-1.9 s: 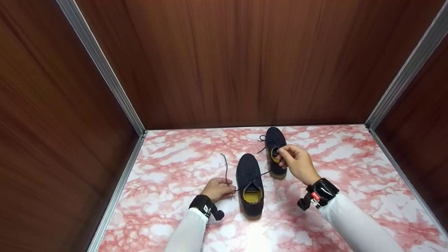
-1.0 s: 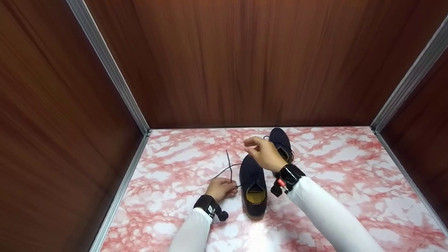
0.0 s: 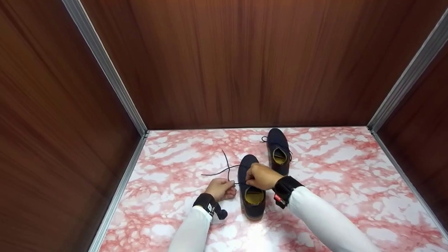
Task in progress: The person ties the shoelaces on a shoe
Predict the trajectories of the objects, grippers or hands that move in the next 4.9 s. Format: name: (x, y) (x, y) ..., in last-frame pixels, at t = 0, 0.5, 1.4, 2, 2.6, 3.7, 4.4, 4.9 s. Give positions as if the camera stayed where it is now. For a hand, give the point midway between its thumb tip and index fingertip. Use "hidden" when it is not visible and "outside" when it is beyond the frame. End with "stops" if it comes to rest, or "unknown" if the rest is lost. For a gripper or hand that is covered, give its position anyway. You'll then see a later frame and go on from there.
dark shoelace: (242, 182) (240, 182) (239, 176) (239, 175) (239, 175) (246, 177) (251, 179) (252, 180)
left hand: (239, 183) (239, 182) (231, 173) (230, 169) (229, 176) (241, 179) (251, 179) (249, 182)
right hand: (252, 181) (252, 183) (252, 181) (253, 181) (252, 179) (260, 170) stops

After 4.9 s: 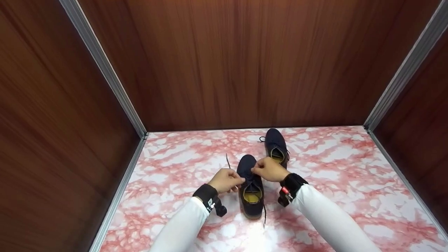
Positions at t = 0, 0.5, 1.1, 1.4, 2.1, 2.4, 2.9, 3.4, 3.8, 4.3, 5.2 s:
left hand: (247, 181) (248, 175) (252, 176) (252, 174) (254, 174) (255, 174) (252, 173) (250, 173) (251, 175) stops
right hand: (258, 170) (257, 169) (258, 169) (258, 169) (269, 174) (267, 183) (264, 184) (268, 182) (268, 184) (272, 185) (263, 176)

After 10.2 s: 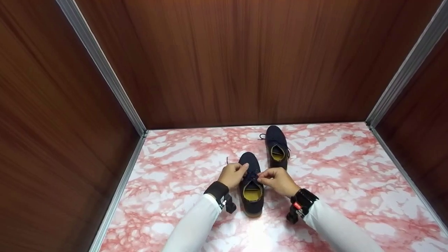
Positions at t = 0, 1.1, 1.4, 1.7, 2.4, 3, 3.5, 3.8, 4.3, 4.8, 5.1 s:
left hand: (250, 167) (245, 168) (240, 168) (233, 170) (237, 171) (236, 172) (237, 174) (235, 175) (234, 176) (230, 177) (227, 179)
right hand: (262, 178) (267, 171) (270, 170) (272, 171) (267, 173) (274, 172) (272, 174) (276, 173) (280, 171) (282, 172) (284, 174)

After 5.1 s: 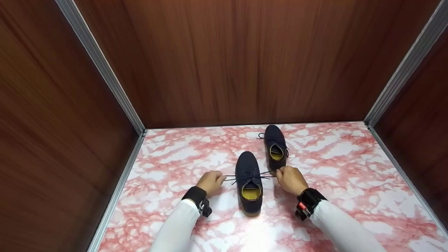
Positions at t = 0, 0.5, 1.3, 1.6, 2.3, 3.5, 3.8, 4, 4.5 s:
navy shoe with yellow insole: (249, 183) (249, 183) (249, 183) (249, 183) (249, 183) (249, 183) (249, 183) (248, 181) (243, 160)
dark shoelace: (249, 176) (250, 178) (250, 178) (250, 178) (249, 177) (249, 177) (249, 177) (248, 173) (243, 158)
left hand: (225, 178) (223, 179) (226, 183) (226, 183) (227, 181) (244, 185) (246, 185) (246, 184) (243, 168)
right hand: (282, 173) (284, 175) (283, 177) (282, 178) (279, 177) (262, 185) (261, 189) (259, 187) (254, 168)

